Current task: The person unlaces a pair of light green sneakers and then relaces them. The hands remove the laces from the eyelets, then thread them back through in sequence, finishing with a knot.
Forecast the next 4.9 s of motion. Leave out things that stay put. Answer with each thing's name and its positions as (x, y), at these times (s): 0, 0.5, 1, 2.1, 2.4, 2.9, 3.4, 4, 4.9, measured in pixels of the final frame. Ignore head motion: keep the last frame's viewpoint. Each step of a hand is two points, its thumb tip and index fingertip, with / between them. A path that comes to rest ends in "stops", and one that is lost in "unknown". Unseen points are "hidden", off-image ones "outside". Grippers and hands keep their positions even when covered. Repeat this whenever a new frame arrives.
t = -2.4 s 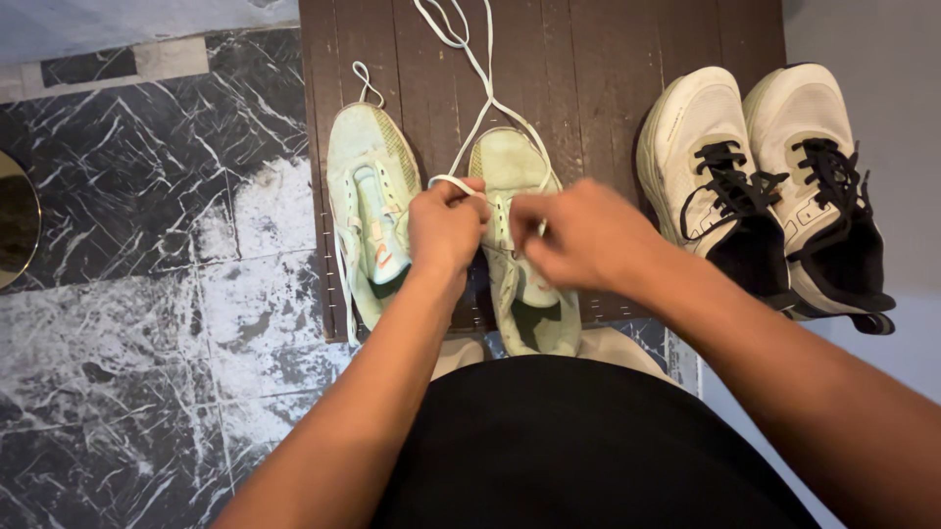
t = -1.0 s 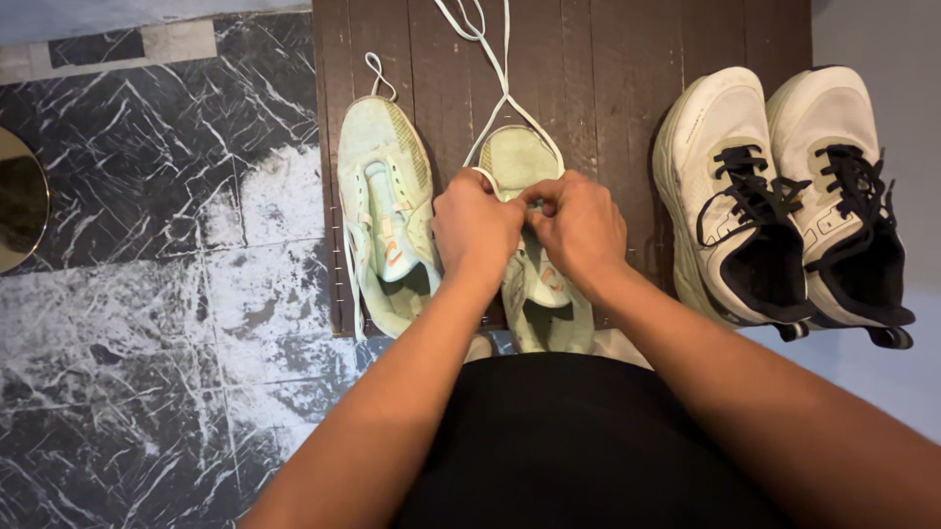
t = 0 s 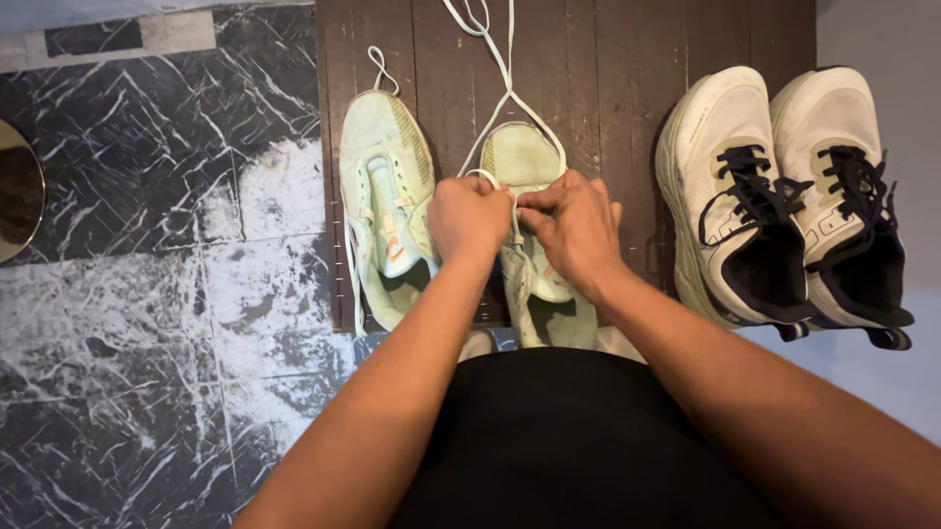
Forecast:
left hand: (503, 194)/(496, 205) (526, 196)/(494, 197) (519, 209)/(489, 192) (548, 229)/(555, 202) (531, 175)/(530, 169) (540, 157)/(540, 141) (532, 157)/(530, 140) (534, 179)/(534, 156) (554, 166)/(550, 146)
right hand: (522, 219)/(521, 206) (532, 230)/(533, 212) (618, 272)/(607, 274) (564, 216)/(584, 203) (528, 174)/(533, 145) (559, 139)/(563, 116) (541, 196)/(573, 176) (541, 185)/(538, 176) (563, 175)/(559, 158)

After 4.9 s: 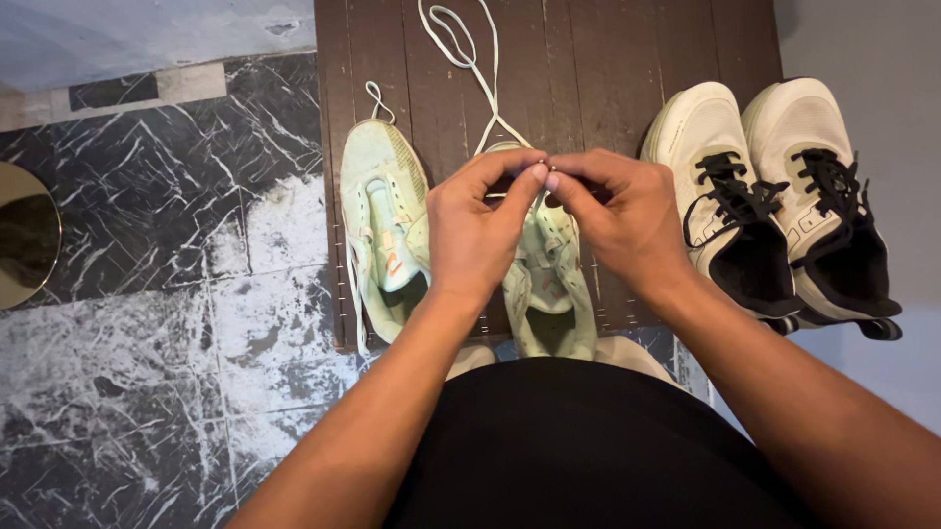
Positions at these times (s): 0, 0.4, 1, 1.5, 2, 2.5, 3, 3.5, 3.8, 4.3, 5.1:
left hand: (540, 171)/(536, 153) (538, 175)/(538, 153) (539, 238)/(518, 191) (543, 238)/(533, 214) (553, 228)/(540, 178) (537, 195)/(540, 175) (546, 193)/(546, 174) (544, 187)/(547, 166) (551, 184)/(554, 164) (541, 229)/(551, 209) (534, 251)/(522, 195)
right hand: (550, 179)/(546, 165) (546, 180)/(544, 169) (512, 218)/(507, 204) (527, 229)/(520, 207) (535, 184)/(538, 173) (542, 182)/(542, 168) (545, 178)/(538, 163) (551, 174)/(547, 157) (546, 178)/(544, 153) (560, 158)/(551, 165) (532, 203)/(562, 207)

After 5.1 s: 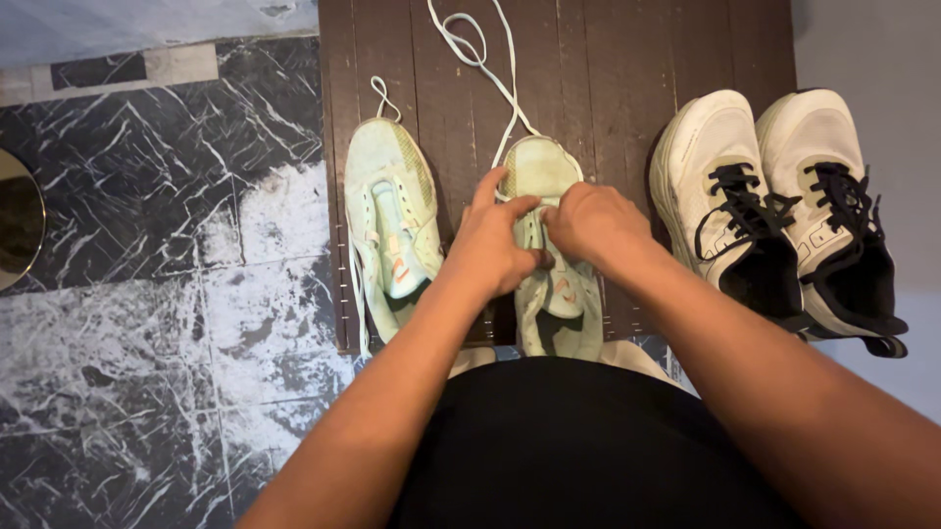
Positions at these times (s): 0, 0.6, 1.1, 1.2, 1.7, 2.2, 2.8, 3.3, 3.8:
pale green shoelace: (516, 112) (521, 123) (553, 207) (562, 209) (572, 177) (597, 218) (576, 227) (567, 253) (568, 267)
left hand: (545, 262)/(533, 203) (540, 266)/(537, 200) (544, 256)/(556, 190) (565, 257)/(578, 234) (543, 215)/(535, 211) (578, 233)/(572, 219) (562, 222)/(564, 211) (546, 238)/(563, 217) (548, 261)/(571, 238)
right hand: (544, 212)/(573, 216) (544, 292)/(570, 297) (573, 370)/(633, 375) (586, 289)/(619, 319) (716, 147)/(722, 180) (872, 112)/(868, 201) (702, 346)/(772, 368) (588, 208)/(569, 243) (550, 215)/(558, 235)

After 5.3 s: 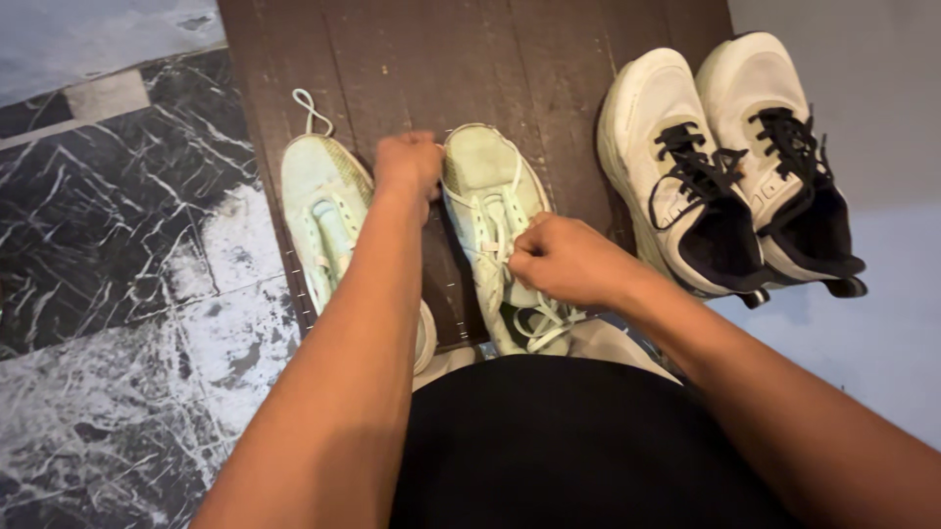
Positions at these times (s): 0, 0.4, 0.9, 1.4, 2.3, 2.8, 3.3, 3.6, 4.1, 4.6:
pale green shoelace: (503, 228) (495, 226) (492, 222) (486, 222) (485, 229) (495, 253) (516, 255) (510, 259) (511, 248) (501, 272)
left hand: (442, 142)/(439, 141) (457, 124)/(449, 150) (428, 127)/(414, 132) (437, 108)/(444, 90) (451, 136)/(451, 108) (462, 257)/(428, 136) (502, 259)/(516, 231) (508, 277)/(529, 247) (484, 247)/(425, 201) (479, 253)/(437, 213)
right hand: (516, 262)/(530, 276) (512, 264)/(527, 274) (508, 262)/(525, 275) (511, 262)/(524, 280) (522, 260)/(529, 285) (517, 293)/(532, 321) (534, 269)/(542, 301) (506, 208)/(507, 246) (489, 219)/(489, 238) (514, 274)/(524, 301)

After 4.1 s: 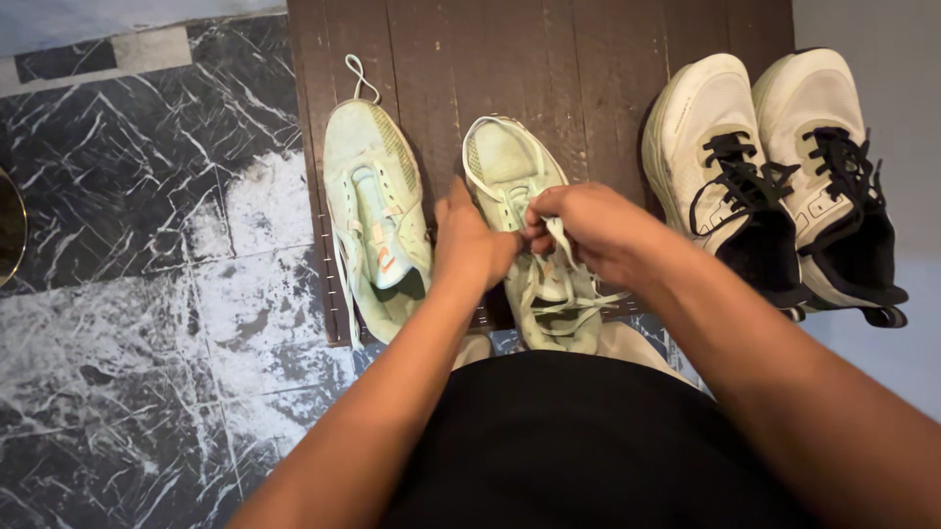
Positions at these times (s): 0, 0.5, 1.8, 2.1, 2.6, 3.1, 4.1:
pale green shoelace: (551, 235) (545, 253) (536, 254) (535, 255) (534, 253) (544, 256) (533, 273)
left hand: (522, 232)/(469, 179) (515, 238)/(476, 194) (544, 178)/(518, 179) (523, 184)/(519, 168) (532, 180)/(525, 175) (515, 165)/(516, 162) (525, 175)/(512, 176)
right hand: (533, 204)/(530, 223) (558, 257)/(564, 285) (553, 274)/(560, 299) (553, 274)/(560, 297) (554, 268)/(561, 297) (579, 307)/(589, 330) (553, 338)/(574, 360)

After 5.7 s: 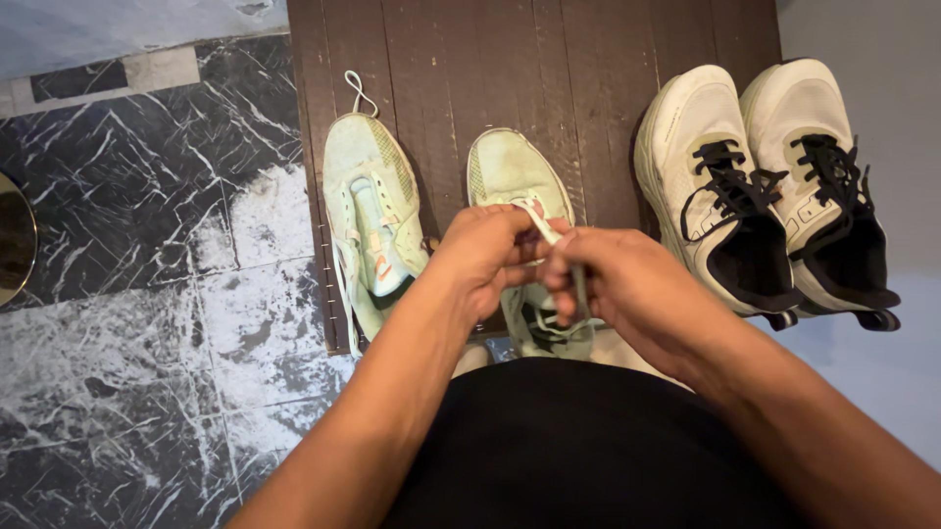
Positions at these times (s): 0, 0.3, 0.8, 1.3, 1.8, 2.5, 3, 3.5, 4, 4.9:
light green sneaker: (532, 242) (532, 242) (532, 242) (532, 242) (532, 247) (540, 198) stops
pale green shoelace: (548, 235) (553, 244) (522, 199) (558, 191) (578, 201) (600, 160) (568, 152) (569, 152) (587, 89) (557, 95)
left hand: (532, 212)/(552, 222) (543, 209)/(549, 222) (258, 82)/(274, 135) (226, 180)/(230, 193) (524, 313)/(500, 240) (493, 230)/(468, 195) (480, 202)/(476, 184) (576, 148)/(577, 174) (546, 80)/(541, 88) (540, 169)/(523, 159)
right hand: (559, 245)/(543, 273) (567, 220)/(568, 269) (805, 82)/(801, 104) (926, 59)/(912, 44) (695, 157)/(660, 139) (848, 64)/(830, 60) (644, 167)/(614, 169) (582, 214)/(590, 244) (599, 216)/(592, 239) (562, 139)/(562, 133)

